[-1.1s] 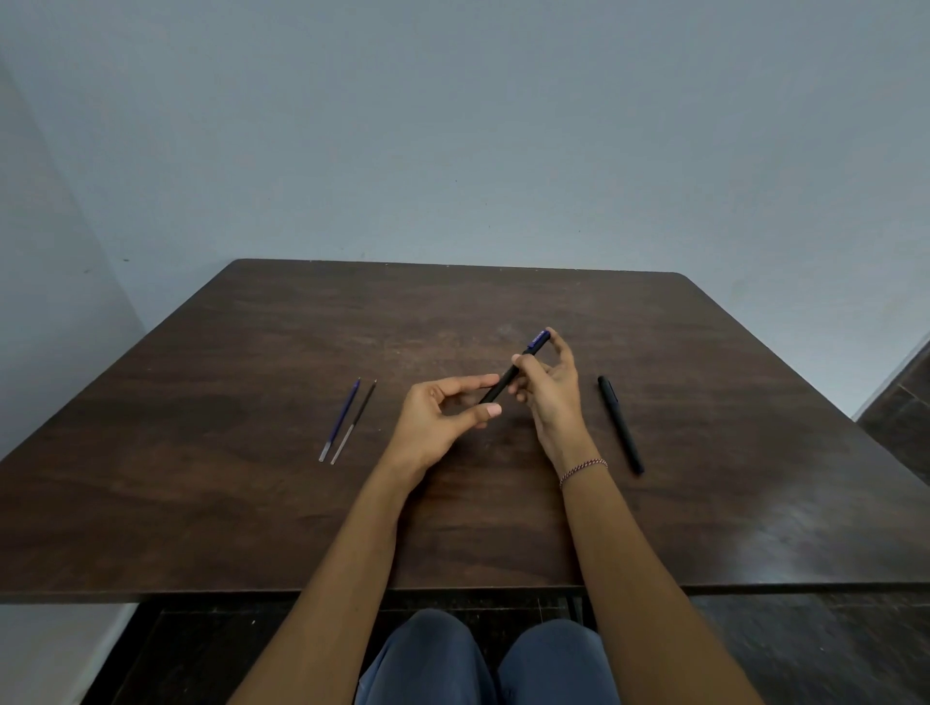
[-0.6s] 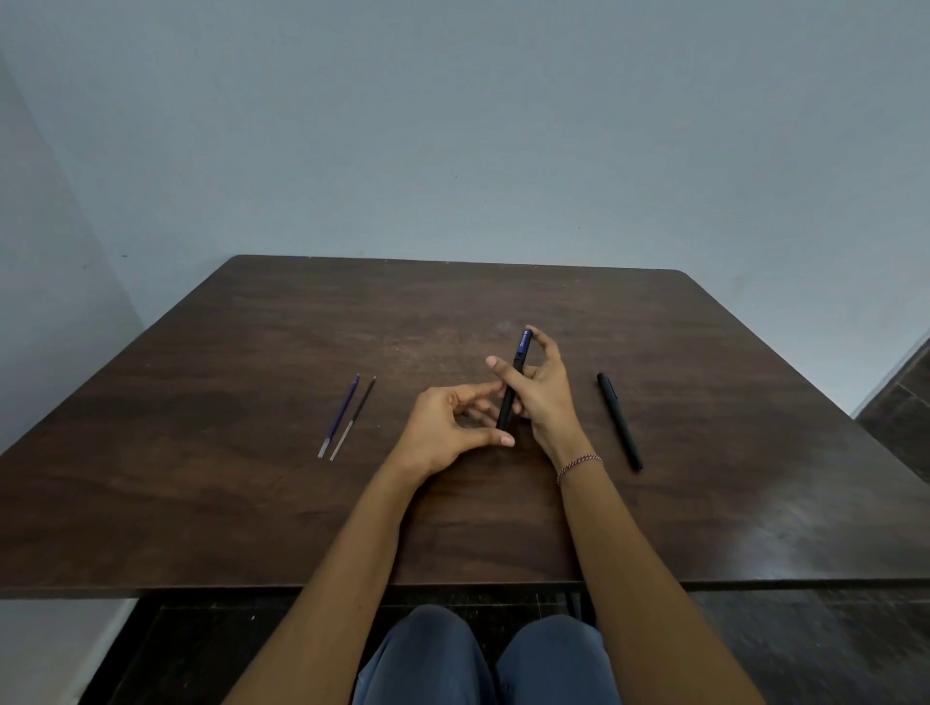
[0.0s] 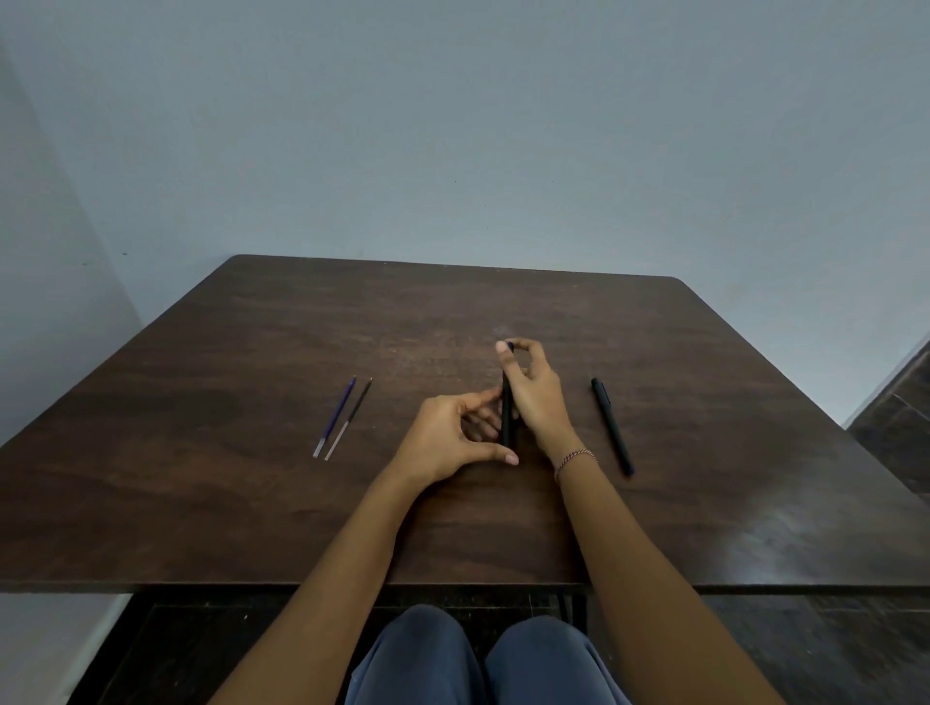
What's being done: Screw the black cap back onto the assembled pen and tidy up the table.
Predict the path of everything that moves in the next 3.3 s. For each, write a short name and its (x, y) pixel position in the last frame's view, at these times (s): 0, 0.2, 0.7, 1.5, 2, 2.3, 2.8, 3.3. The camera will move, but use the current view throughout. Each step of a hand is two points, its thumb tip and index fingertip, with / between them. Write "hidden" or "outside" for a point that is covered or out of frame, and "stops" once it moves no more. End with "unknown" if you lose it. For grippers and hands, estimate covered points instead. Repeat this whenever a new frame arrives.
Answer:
black pen with blue-marked cap: (507, 397) (525, 390) (591, 413) (603, 422) stops
left hand: (519, 458)/(497, 378) (540, 452)/(495, 350) (625, 459)/(560, 346) (635, 474)/(573, 363) (636, 476)/(571, 378) (635, 476)/(576, 389) (634, 475)/(586, 411) (634, 473)/(589, 408)
right hand: (504, 342)/(509, 346) (543, 322)/(532, 343) (591, 342)/(575, 375) (614, 348)/(586, 376) (607, 352)/(583, 377) stops

